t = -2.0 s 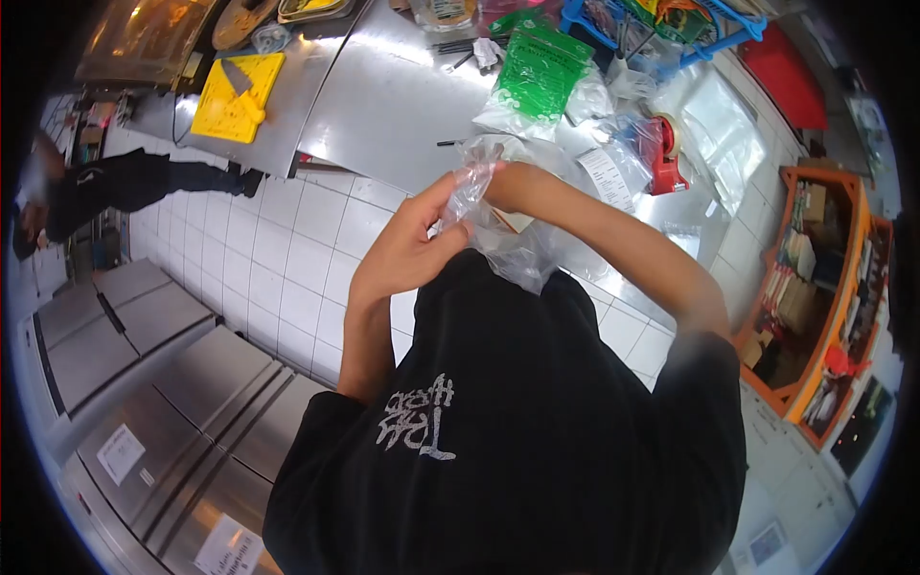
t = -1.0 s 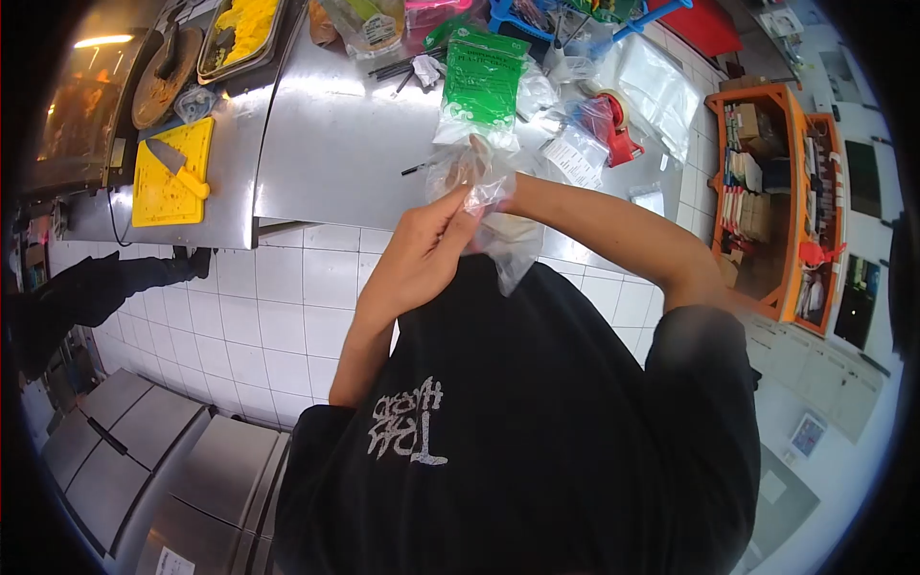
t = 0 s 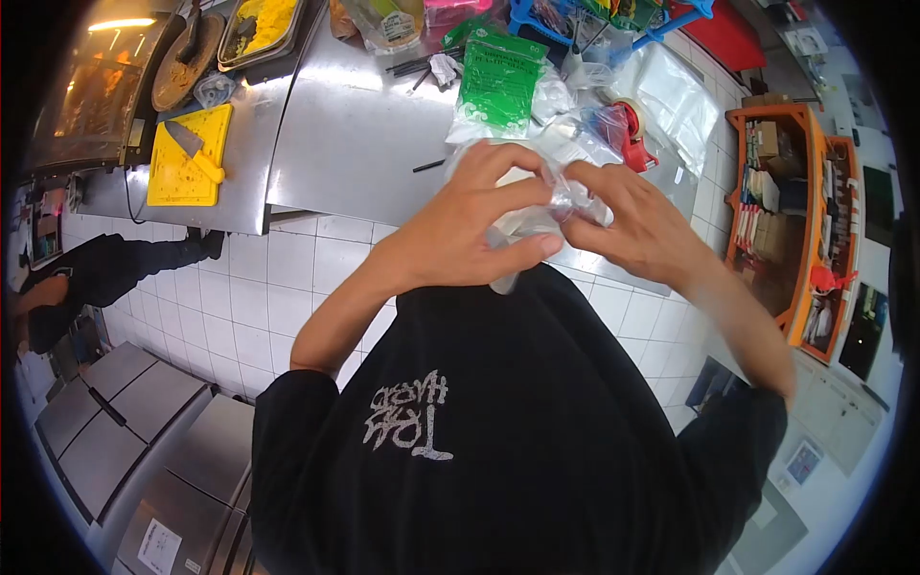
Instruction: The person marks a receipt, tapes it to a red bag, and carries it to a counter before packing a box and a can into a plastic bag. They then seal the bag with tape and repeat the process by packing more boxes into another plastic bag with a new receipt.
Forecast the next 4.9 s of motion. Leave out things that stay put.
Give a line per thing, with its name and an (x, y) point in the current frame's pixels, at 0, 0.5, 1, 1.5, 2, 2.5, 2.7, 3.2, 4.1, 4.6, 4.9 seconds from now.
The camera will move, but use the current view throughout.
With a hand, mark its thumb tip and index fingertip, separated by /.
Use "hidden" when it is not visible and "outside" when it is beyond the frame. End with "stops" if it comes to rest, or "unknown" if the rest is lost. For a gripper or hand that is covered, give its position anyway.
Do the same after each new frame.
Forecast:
clear plastic carrier bag: (529, 208) (536, 233) (609, 177) (526, 187) (524, 220) (544, 218) (513, 215) (553, 204) (509, 183) (582, 188) (583, 81)
stack of white food boxes with yellow print: (517, 194) (516, 199) (576, 184) (562, 186) (515, 203) (523, 215) (492, 238) hidden hidden (540, 194) (572, 96)
left hand: (541, 231)/(556, 195) (451, 143)/(455, 154) (510, 160)/(532, 176) (528, 160)/(535, 151) (510, 160)/(540, 138) (531, 156)/(546, 185) (523, 158)/(539, 185) (521, 220)/(538, 187) (482, 245)/(513, 223) (497, 170)/(530, 157) (624, 42)/(617, 29)
right hand: (588, 229)/(585, 226) (594, 299)/(596, 293) (654, 145)/(661, 142) (452, 239)/(454, 211) (579, 243)/(548, 185) (631, 221)/(634, 204) (525, 290)/(557, 223) (609, 226)/(604, 216) (568, 195)/(571, 183) (656, 248)/(665, 239) (673, 210)/(743, 199)

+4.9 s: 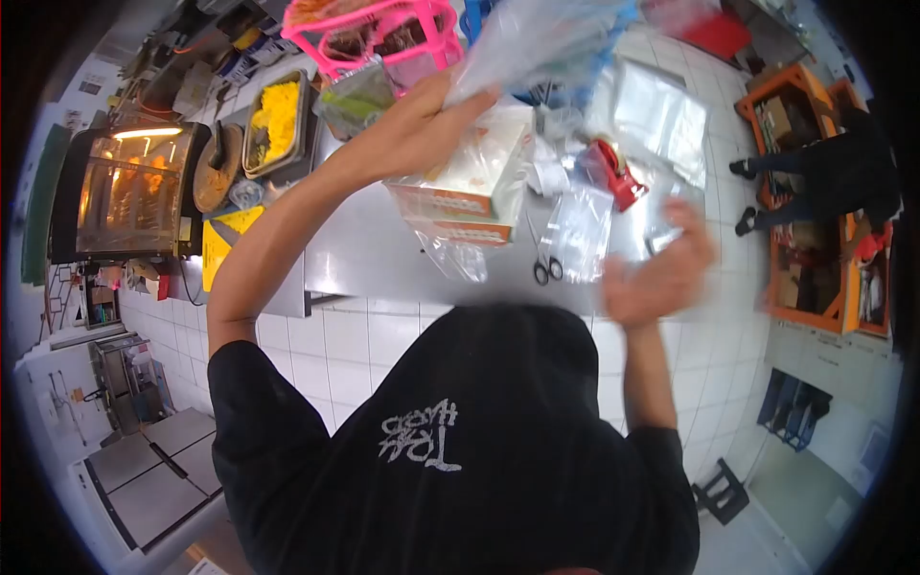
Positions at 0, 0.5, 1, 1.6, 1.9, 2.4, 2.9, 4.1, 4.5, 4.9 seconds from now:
clear plastic carrier bag: (474, 158) (495, 201) (478, 260) (470, 267) (469, 270) (471, 278) (479, 285) (454, 223) (450, 251) (443, 254)
stack of white food boxes with yellow print: (469, 175) (525, 178) (461, 260) (453, 257) (457, 254) (458, 251) (446, 252) (444, 260) (462, 290) (457, 287)
left hand: (494, 107)/(497, 91) (515, 144)/(508, 131) (455, 262)/(451, 249) (455, 289)/(454, 268) (453, 285)/(451, 263) (459, 280)/(452, 260) (467, 272)/(466, 259) (450, 262)/(435, 245) (458, 268)/(455, 255) (455, 268)/(453, 263)
right hand: (595, 250)/(671, 210) (557, 175)/(496, 167) (562, 210)/(559, 214) (560, 103)/(564, 103) (592, 96)/(592, 97) (487, 261)/(486, 255) (484, 265)/(483, 260) (459, 242)/(453, 243) (462, 258)/(460, 253) (468, 267)/(466, 270)

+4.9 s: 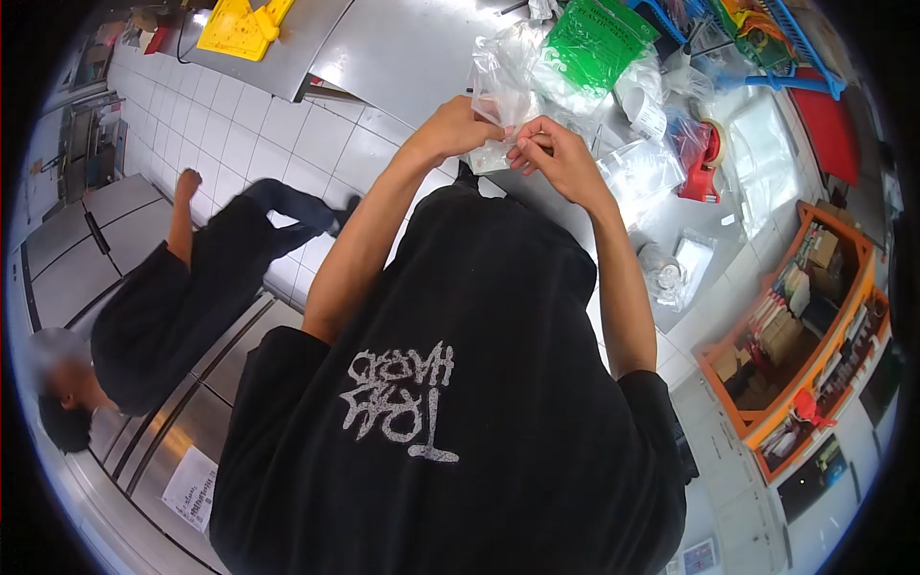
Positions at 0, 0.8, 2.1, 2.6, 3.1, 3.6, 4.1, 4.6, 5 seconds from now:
clear plastic carrier bag: (503, 108) (501, 111) (524, 117) (548, 225) (527, 151) (552, 161) (577, 173) (635, 212) (678, 244)
stack of white food boxes with yellow print: (496, 151) (492, 152) hidden hidden (547, 149) (566, 155) (587, 174) (628, 224) (631, 223)
left hand: (505, 130)/(504, 124) (503, 130)/(500, 120) (509, 130)/(499, 127) (514, 193)/(534, 182) (524, 163)/(541, 126) (505, 149)/(528, 128) (553, 155)/(577, 141) (645, 224)/(694, 173) (670, 276)/(727, 235)
right hand: (525, 140)/(520, 140) (518, 136)/(520, 135) (522, 141)/(524, 138) (559, 145)/(577, 142) (617, 201)/(622, 193) (678, 307)/(689, 297) (681, 287)/(688, 280) (649, 279)/(655, 261) (682, 288)/(677, 290)

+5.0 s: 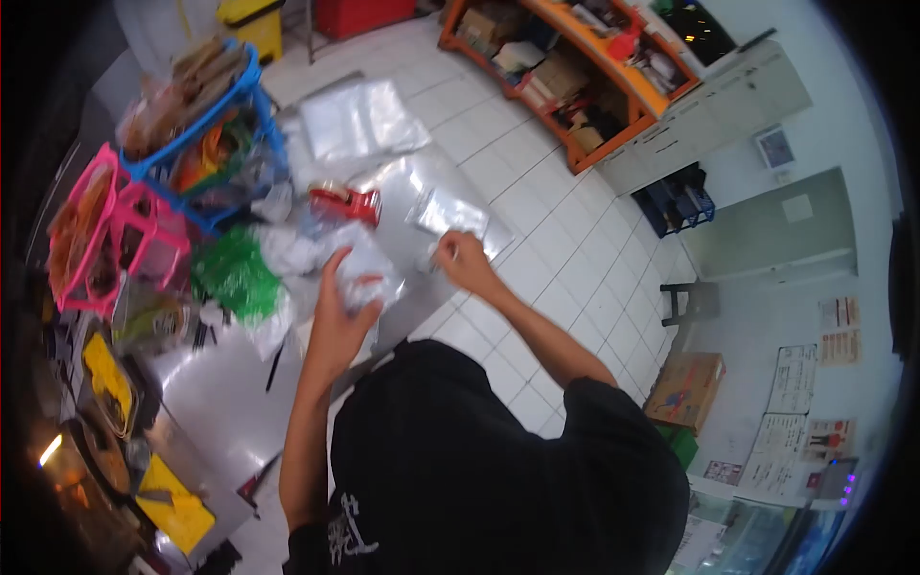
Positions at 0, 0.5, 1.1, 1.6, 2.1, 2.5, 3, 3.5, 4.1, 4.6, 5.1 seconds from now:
clear plastic carrier bag: (352, 295) (347, 317) (328, 326) (319, 329) (307, 342) (282, 355) (383, 309) (545, 270) (562, 261) (473, 356) (267, 415)
stack of white food boxes with yellow print: (337, 344) (342, 327) (337, 339) (332, 343) (325, 348) (325, 342) (386, 302) (443, 266) (503, 258) (412, 354) (283, 386)
can in a small clear bag: (430, 259) (410, 263) (398, 288) (373, 330) (359, 344) (363, 361) (408, 376) (561, 321) (525, 333) (495, 342) (323, 402)
left hand: (381, 301)/(350, 241) (427, 284)/(403, 212) (401, 298)/(381, 254) (364, 364)/(356, 322) (353, 361)/(318, 324) (355, 368)/(327, 302) (401, 358)/(415, 258) (584, 339)/(589, 325) (636, 290)/(652, 283) (531, 372)/(538, 348) (316, 420)/(296, 401)
right hand: (439, 247)/(442, 250) (424, 270)/(431, 260) (409, 299)/(403, 282) (276, 202)/(276, 195) (264, 186)/(269, 183) (291, 133)/(296, 137) (404, 264)/(375, 292) (545, 283)/(507, 243) (544, 279)/(520, 258) (438, 296)/(425, 289) (291, 253)/(300, 249)

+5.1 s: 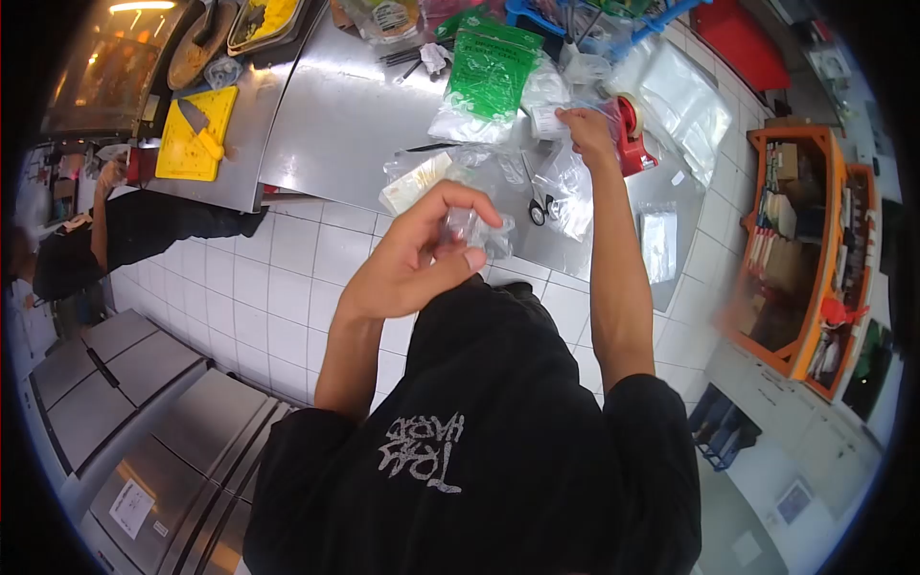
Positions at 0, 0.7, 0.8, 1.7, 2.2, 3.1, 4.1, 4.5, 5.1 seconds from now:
clear plastic carrier bag: (443, 184) (385, 142) (384, 156) (400, 156) (411, 139) (471, 159) (426, 190) (439, 203) (436, 189)
can in a small clear bag: (486, 239) hidden hidden hidden hidden hidden (458, 221) (452, 228) hidden
printed paper receipt: (549, 122) (468, 156) (455, 160) (466, 161) (469, 146) (503, 200) (370, 115) (348, 269) (401, 187)
left hand: (480, 251)/(489, 214) (451, 138)/(488, 99) (466, 128)/(490, 107) (473, 165)/(515, 130) (458, 142)/(507, 111) (496, 216)/(537, 209) (529, 267)/(534, 241) (530, 252)/(535, 230) (533, 246)/(538, 227)
right hand: (556, 108)/(562, 115) (500, 194)/(508, 150) (489, 211)/(494, 165) (647, 146)/(641, 151) (673, 171)/(668, 173) (611, 185)/(612, 177) (375, 32)/outside (339, 205)/(346, 184) (410, 150)/(412, 131)

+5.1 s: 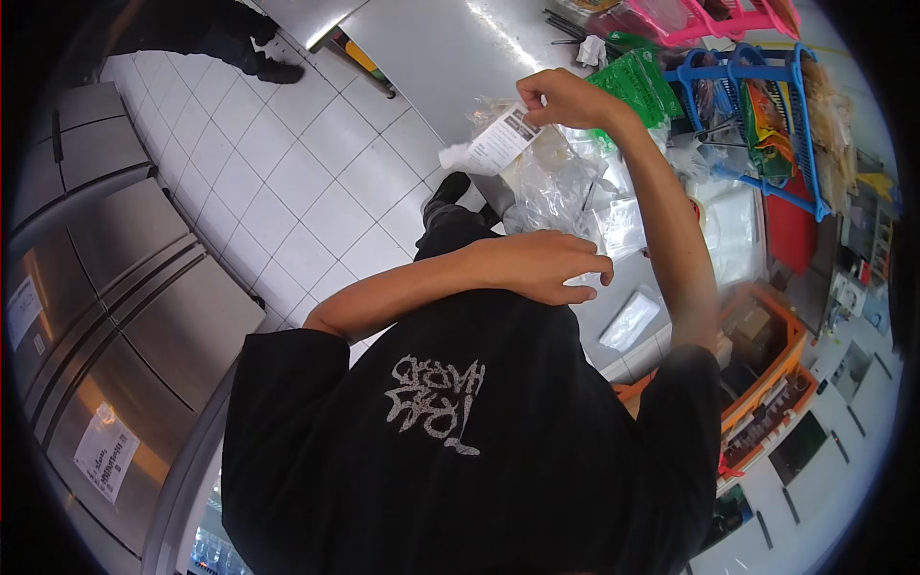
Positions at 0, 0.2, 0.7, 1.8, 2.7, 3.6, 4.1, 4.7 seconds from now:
clear plastic carrier bag: (543, 180) (549, 183) (553, 180) (559, 188) (579, 198) (570, 178) (567, 173) (562, 169)
stack of white food boxes with yellow print: (525, 155) (525, 155) (525, 155) (525, 155) (525, 155) (535, 155) (516, 149) (508, 145)
left hand: (592, 293)/(603, 279) (592, 292)/(603, 279) (601, 286)/(612, 272) (613, 294)/(627, 277) (617, 282)/(638, 273) (645, 261)/(660, 244) (642, 258)/(659, 242) (634, 257)/(654, 245)
right hand: (530, 118)/(547, 105) (547, 108)/(565, 97) (539, 113)/(552, 98) (592, 125)/(594, 118) (683, 281)/(678, 280) (500, 171)/(503, 179) (499, 173)/(519, 193) (497, 184)/(515, 174)

